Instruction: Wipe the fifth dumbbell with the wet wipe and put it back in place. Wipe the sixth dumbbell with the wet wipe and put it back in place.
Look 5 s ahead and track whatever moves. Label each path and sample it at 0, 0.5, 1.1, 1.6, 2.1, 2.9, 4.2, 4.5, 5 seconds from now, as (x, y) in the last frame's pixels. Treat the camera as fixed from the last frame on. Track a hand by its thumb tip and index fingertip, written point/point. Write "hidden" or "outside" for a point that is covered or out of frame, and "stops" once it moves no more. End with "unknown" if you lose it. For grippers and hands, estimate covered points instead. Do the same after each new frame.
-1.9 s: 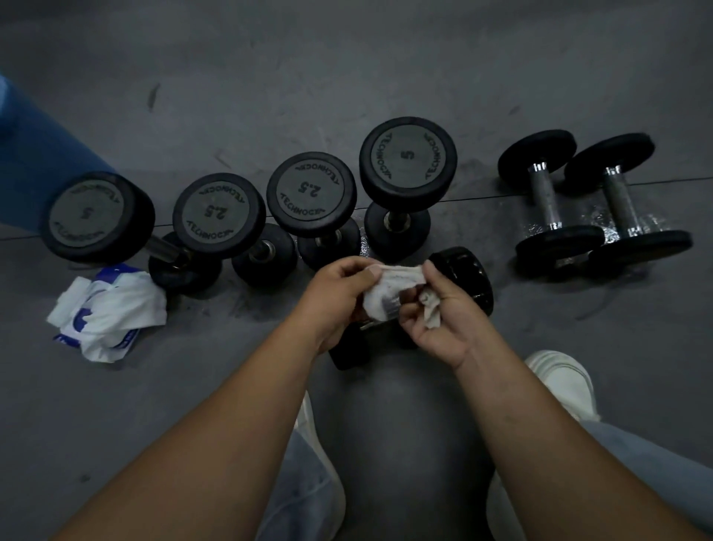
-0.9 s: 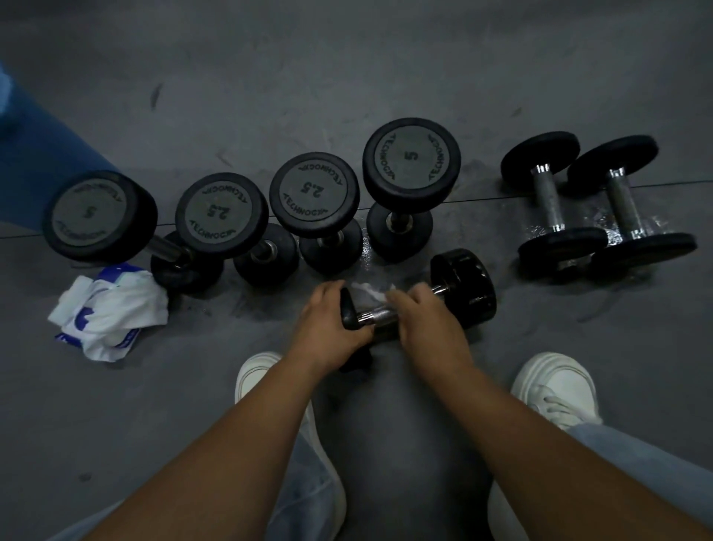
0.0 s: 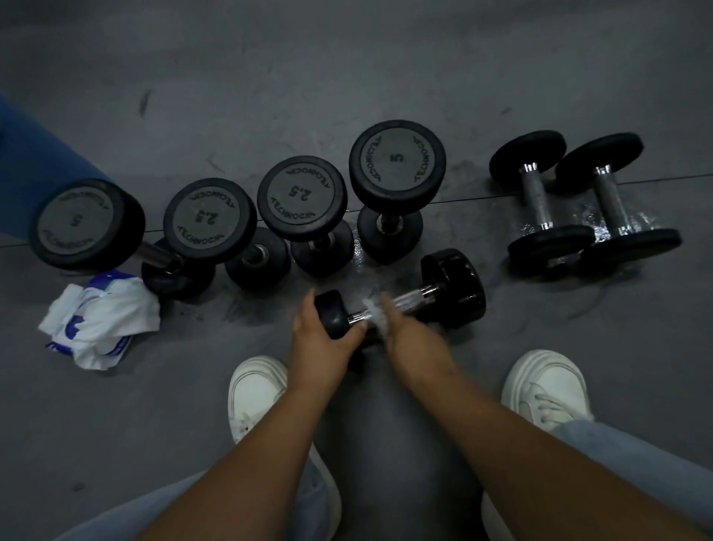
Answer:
white wet wipe: (375, 313) (410, 289) (370, 286) (378, 294) (371, 298) (361, 304) (531, 242) (577, 256) (662, 280)
large black 7.5 dumbbell: (396, 306) (393, 303) (383, 301) (373, 309) (372, 307) (374, 316) (449, 313) (514, 300) (557, 309)
left hand: (364, 325)/(313, 288) (364, 336)/(322, 286) (364, 333)/(298, 301) (350, 336)/(283, 310) (343, 333)/(301, 306) (340, 343)/(292, 310) (457, 294)/(383, 241) (593, 307)/(543, 210) (599, 375)/(631, 235)
right hand: (388, 328)/(381, 293) (403, 323)/(402, 290) (372, 333)/(353, 306) (362, 335)/(362, 319) (380, 312)/(370, 295) (377, 331)/(358, 301) (548, 261)/(533, 207) (655, 295)/(650, 219) (705, 270)/(664, 184)

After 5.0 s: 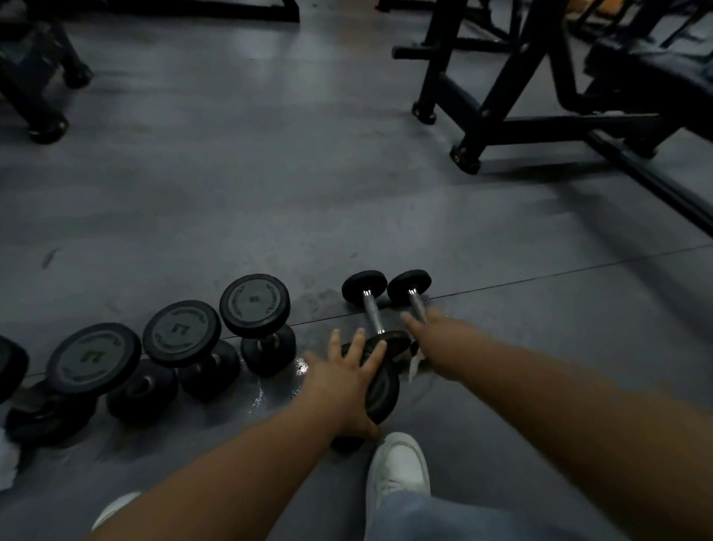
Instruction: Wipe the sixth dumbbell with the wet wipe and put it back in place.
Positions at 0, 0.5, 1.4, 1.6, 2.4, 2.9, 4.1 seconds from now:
white wet wipe: (414, 364) hidden hidden hidden (384, 320) (320, 398) (265, 444)
large black 7.5 dumbbell: (363, 393) (359, 384) (335, 289) (333, 285) (326, 287) stops
small black dumbbell with chrome handle: (374, 315) (374, 315) (374, 315) (374, 315) (372, 317) (324, 417) (280, 446)
left hand: (384, 435)/(386, 338) (371, 420)/(391, 340) (345, 300)/(354, 245) (345, 296)/(351, 241) (369, 345)/(380, 332) (290, 473)/(291, 475) (234, 489)/(218, 428)
right hand: (432, 355)/(402, 307) (401, 395)/(387, 341) (386, 301)/(375, 260) (387, 303)/(379, 263) (394, 315)/(392, 319) (314, 409)/(316, 410) (245, 471)/(245, 458)

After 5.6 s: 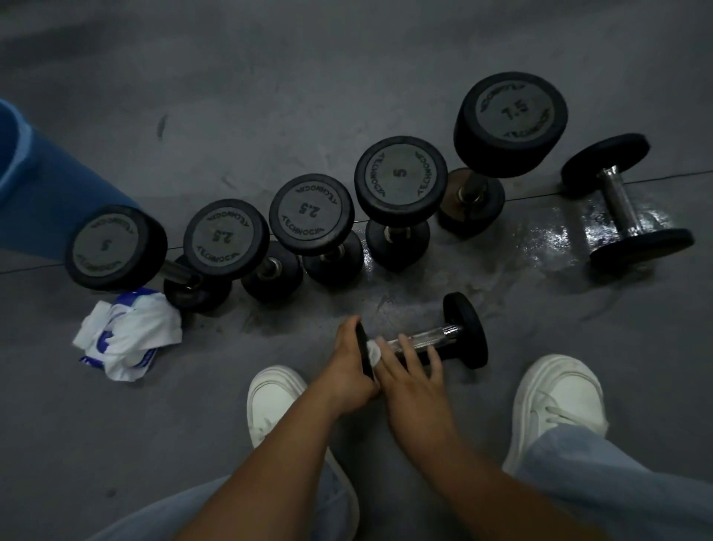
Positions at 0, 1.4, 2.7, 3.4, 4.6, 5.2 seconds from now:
white wet wipe: (374, 352) (379, 342) (385, 365) (396, 364) (377, 337) (375, 338)
left hand: (383, 387)/(359, 316) (387, 387)/(363, 319) (391, 388)/(363, 321) (384, 382)/(359, 320) (384, 372)/(358, 314) (382, 371)/(359, 315)
right hand: (390, 407)/(375, 362) (364, 348)/(362, 358) (379, 375)/(375, 369) (372, 359)/(367, 366) (367, 338)/(373, 342) (367, 345)/(361, 341)

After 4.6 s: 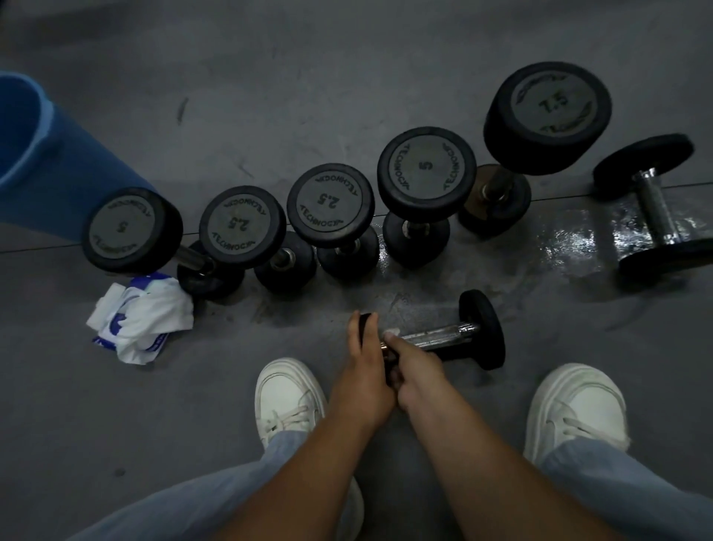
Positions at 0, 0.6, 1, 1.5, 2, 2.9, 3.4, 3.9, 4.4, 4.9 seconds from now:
white wet wipe: (391, 335) (389, 336) (388, 340) (396, 346) (400, 346) (417, 358) (415, 358) (413, 357) (408, 346) (412, 375)
small black dumbbell with chrome handle: (430, 339) (430, 338) (430, 338) (430, 340) (429, 338) (448, 349) (447, 346) (442, 338) (441, 333) (449, 379)
left hand: (396, 371)/(373, 310) (395, 370)/(373, 312) (393, 372)/(375, 311) (394, 375)/(375, 311) (396, 371)/(375, 307) (421, 400)/(386, 315) (421, 391)/(387, 311) (422, 393)/(380, 321) (419, 393)/(378, 318) (398, 408)/(384, 322)
right hand: (380, 336)/(386, 340) (380, 342)/(374, 338) (379, 346)/(378, 339) (379, 344)/(372, 341) (379, 340)/(377, 338) (402, 358)/(399, 351) (400, 356)/(396, 347) (396, 357)/(395, 349) (390, 347)/(388, 344) (396, 369)/(393, 362)

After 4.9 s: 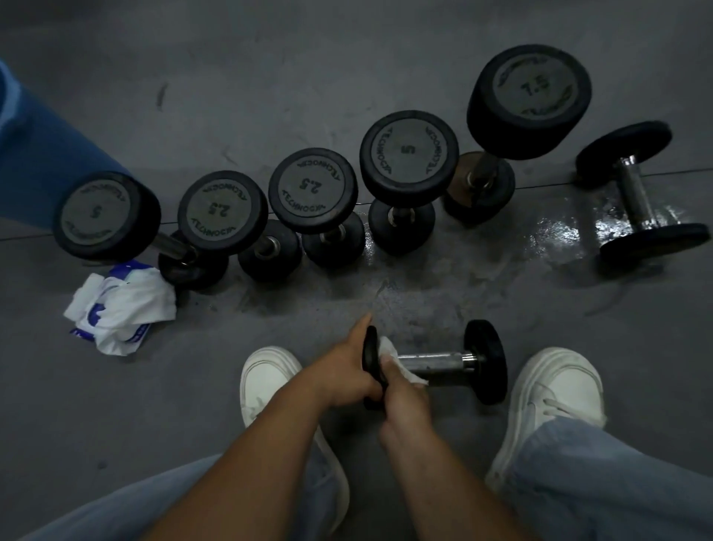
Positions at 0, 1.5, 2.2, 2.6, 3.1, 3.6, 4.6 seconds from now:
white wet wipe: (397, 360) (411, 367) (404, 328) (406, 338) (406, 353) (402, 338) (393, 327)
small black dumbbell with chrome handle: (432, 364) (440, 357) (436, 327) (432, 320) (436, 334) (422, 314) (422, 320)
left hand: (382, 393)/(369, 308) (397, 337)/(372, 299) (397, 334)/(367, 291) (391, 328)/(363, 282) (395, 338)/(374, 320) (378, 323)/(345, 291) (382, 329)/(350, 298)
right hand: (380, 355)/(378, 348) (389, 347)/(380, 354) (388, 327)/(383, 326) (386, 336)/(383, 339) (387, 343)/(384, 347) (380, 337)/(380, 332) (372, 327)/(365, 321)

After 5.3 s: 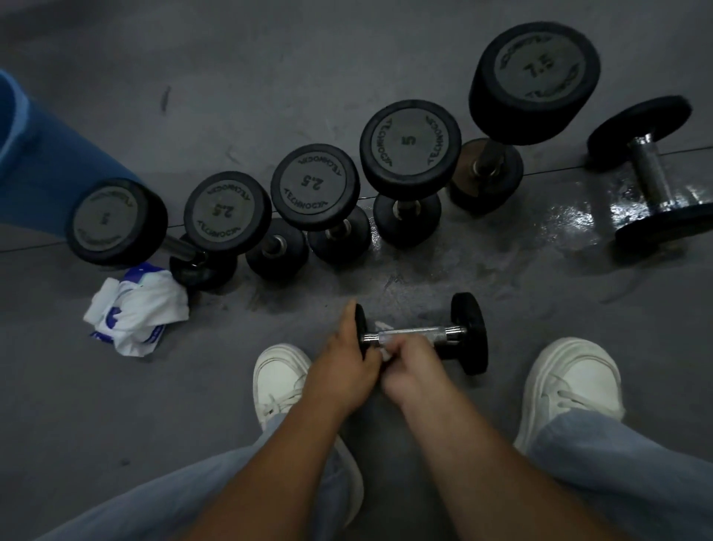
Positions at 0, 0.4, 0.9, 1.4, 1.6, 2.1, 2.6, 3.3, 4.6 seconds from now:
white wet wipe: (384, 339) (395, 353) (395, 336) (384, 349) (380, 355) (376, 353) hidden hidden (390, 351)
left hand: (378, 347)/(352, 296) (380, 360)/(353, 299) (376, 362)/(356, 300) (382, 360)/(355, 300) (383, 359)/(355, 299) (379, 353)/(353, 298) (375, 339)/(356, 295) stops
right hand: (382, 355)/(371, 337) (368, 363)/(358, 351) (363, 334)/(366, 339) (374, 374)/(359, 361) (375, 360)/(376, 363) (376, 356)/(376, 360) (361, 332)/(354, 335) (363, 355)/(355, 355) (368, 357)/(363, 353)

